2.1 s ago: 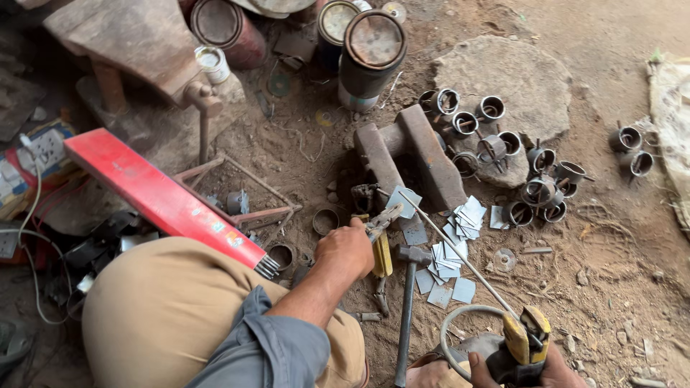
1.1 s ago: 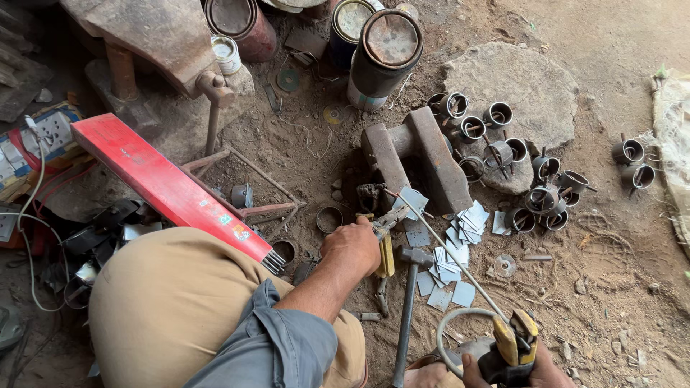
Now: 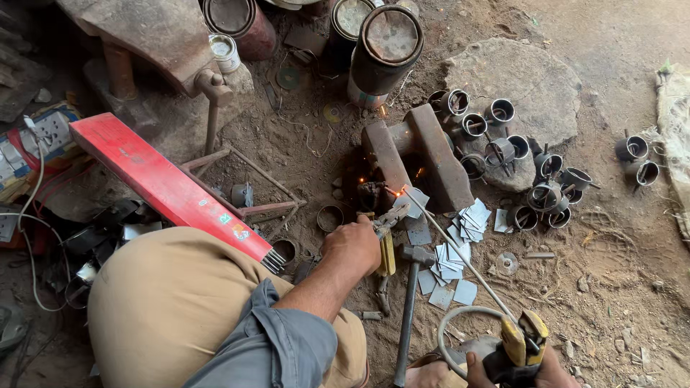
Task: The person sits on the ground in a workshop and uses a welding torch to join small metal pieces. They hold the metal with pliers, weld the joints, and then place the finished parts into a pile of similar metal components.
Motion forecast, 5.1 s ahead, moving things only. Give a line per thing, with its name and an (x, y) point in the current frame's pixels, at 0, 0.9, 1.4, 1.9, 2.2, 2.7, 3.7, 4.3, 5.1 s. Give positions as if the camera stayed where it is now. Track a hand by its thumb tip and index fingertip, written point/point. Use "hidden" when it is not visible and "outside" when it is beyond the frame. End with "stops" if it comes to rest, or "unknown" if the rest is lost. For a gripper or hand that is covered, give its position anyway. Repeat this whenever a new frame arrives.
yellow and black welding electrode holder: (521, 349) (537, 352) (514, 347) (515, 347) (544, 356) (547, 349) (532, 343) (528, 342) (533, 343)
right hand: (476, 355)/(511, 330) (484, 352)/(519, 333) (473, 354)/(506, 328) (471, 350)/(513, 321) (485, 354)/(516, 336) (496, 348)/(534, 329) (482, 345)/(515, 332) stops

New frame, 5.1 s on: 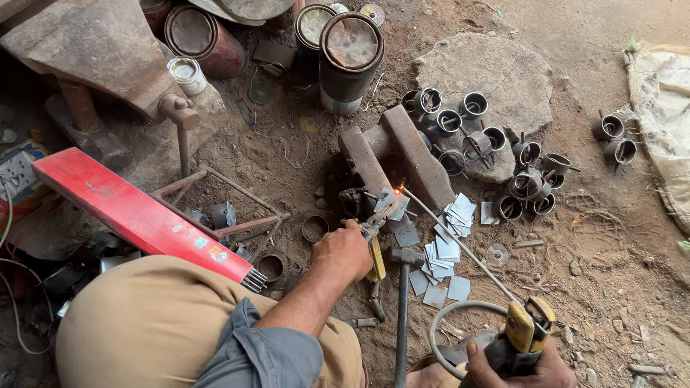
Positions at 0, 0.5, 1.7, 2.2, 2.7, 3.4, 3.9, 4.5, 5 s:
metal pliers with dark handles: (372, 225) (372, 225) (372, 225) (371, 225) (370, 225) (371, 225) (361, 234) (354, 245) (378, 240)
yellow and black welding electrode holder: (524, 335) (520, 334) (521, 335) (517, 334) (533, 339) (528, 336) (530, 386) (509, 387) (530, 383)
left hand: (361, 255)/(344, 230) (362, 252)/(343, 227) (360, 253)/(343, 227) (361, 256)/(342, 224) (361, 252)/(342, 223) (360, 255)/(343, 229) (343, 261)/(333, 237) (335, 275)/(330, 260) (368, 265)/(354, 247)
right hand: (474, 342)/(507, 327) (471, 342)/(504, 321) (470, 344)/(508, 325) (469, 342)/(504, 322) (483, 343)/(511, 332) (480, 345)/(508, 330) outside/(525, 357) outside/(499, 362) (487, 384)/(522, 358)

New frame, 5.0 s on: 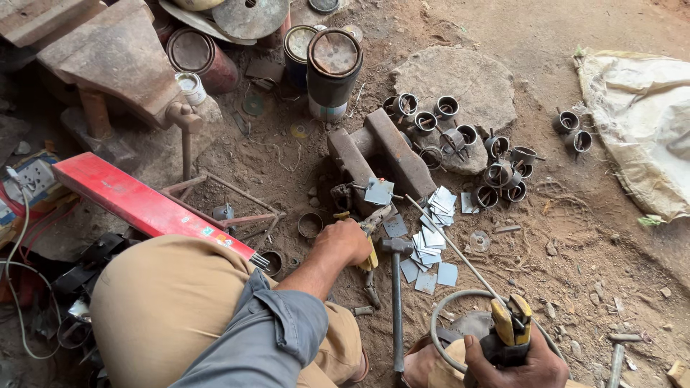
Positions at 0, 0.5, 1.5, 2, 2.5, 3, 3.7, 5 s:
metal pliers with dark handles: (369, 224) (377, 232) (354, 212) stops
yellow and black welding electrode holder: (510, 332) (520, 330) (467, 333) (474, 335) (469, 333) stops
left hand: (361, 246)/(348, 234) (366, 250)/(360, 243) (338, 232)/(330, 223) stops
right hand: (473, 338)/(502, 312) (480, 332)/(507, 310) (436, 335)/(458, 316) (443, 333)/(465, 320) (438, 336)/(461, 319) (442, 337)/(462, 310) (437, 338)/(459, 319) (441, 334)/(460, 317)

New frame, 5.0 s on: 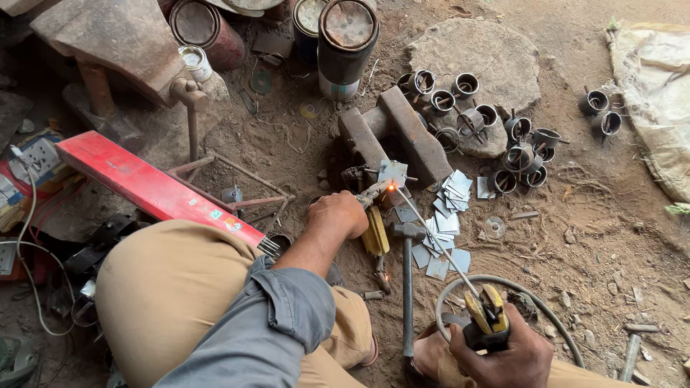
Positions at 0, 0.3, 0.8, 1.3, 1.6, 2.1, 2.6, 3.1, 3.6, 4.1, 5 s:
metal pliers with dark handles: (368, 196) (366, 197) (365, 198) (366, 197) (366, 198) (365, 197) (365, 197) (365, 197) (365, 198) (366, 197) (368, 177)
yellow and black welding electrode holder: (487, 320) (484, 319) (486, 319) (489, 322) (485, 320) (485, 318) (492, 320) (488, 317) (484, 315) (506, 316) (557, 308)
left hand: (351, 218)/(340, 205) (351, 222)/(344, 211) (352, 220)/(341, 210) (352, 216)/(343, 206) (350, 219)/(338, 206) (351, 217)/(344, 208) (350, 216)/(341, 205) (351, 218)/(340, 207) (353, 221)/(344, 209) (349, 220)/(342, 208) (355, 197)/(346, 186)
right hand: (456, 325)/(477, 308) (448, 325)/(469, 311) (449, 325)/(470, 317) (455, 324)/(479, 313) (453, 330)/(476, 311) (451, 325)/(473, 307) (455, 321)/(477, 310) (456, 322)/(476, 308) (451, 319)/(475, 299) (468, 319)/(492, 297) (564, 289)/(568, 293)

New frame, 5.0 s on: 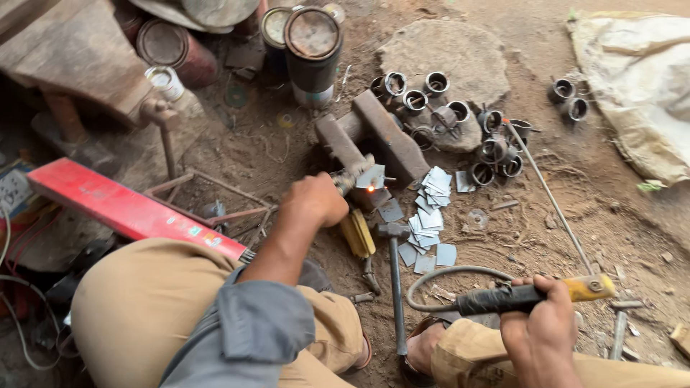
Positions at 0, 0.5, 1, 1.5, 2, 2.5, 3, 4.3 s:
metal pliers with dark handles: (344, 181) (314, 129) (333, 153) (336, 166) (397, 202) (407, 223) (400, 213) (421, 204)
yellow and black welding electrode holder: (539, 293) (540, 267) (524, 277) (530, 275) stops
square metal plate on a pipe ring with pin: (370, 178) (370, 178) (370, 178) (370, 178) (370, 178) (370, 178) (370, 178) (402, 161)
left hand: (332, 202)/(324, 192) (309, 169)/(319, 157) (327, 178)/(323, 138) (329, 188)/(334, 163) (383, 234)/(378, 210) (381, 272)/(364, 262) (360, 266)/(360, 266) (425, 283)/(414, 265)
right hand: (542, 274)/(546, 278) (565, 249)/(562, 261) (567, 250)/(560, 272) (499, 187)/(508, 178) (405, 225)/(387, 221) (414, 240)/(407, 233) (393, 224)/(396, 227) (406, 216)/(407, 212)

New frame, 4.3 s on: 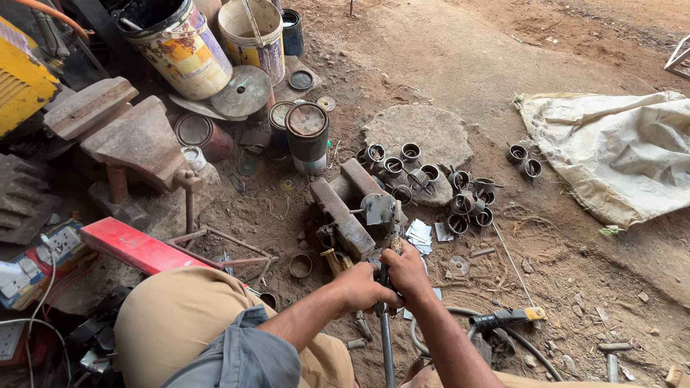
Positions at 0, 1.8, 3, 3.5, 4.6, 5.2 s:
metal pliers with dark handles: (395, 244) (124, 387) (418, 229) (408, 262) (369, 318) (369, 318)
steel pipe ring with pin: (461, 203) (461, 203) (461, 203) (461, 203) (462, 201) (446, 204)
left hand: (398, 307)/(390, 295) outside (403, 281)/(402, 279) (378, 245)/(367, 228) (367, 211)/(364, 192) (353, 200)/(348, 183)
right hand: (383, 254)/(384, 252) (410, 213)/(415, 208) (421, 231)/(399, 230) (399, 276)/(407, 270) (458, 203)/(474, 194) (444, 195)/(453, 184)

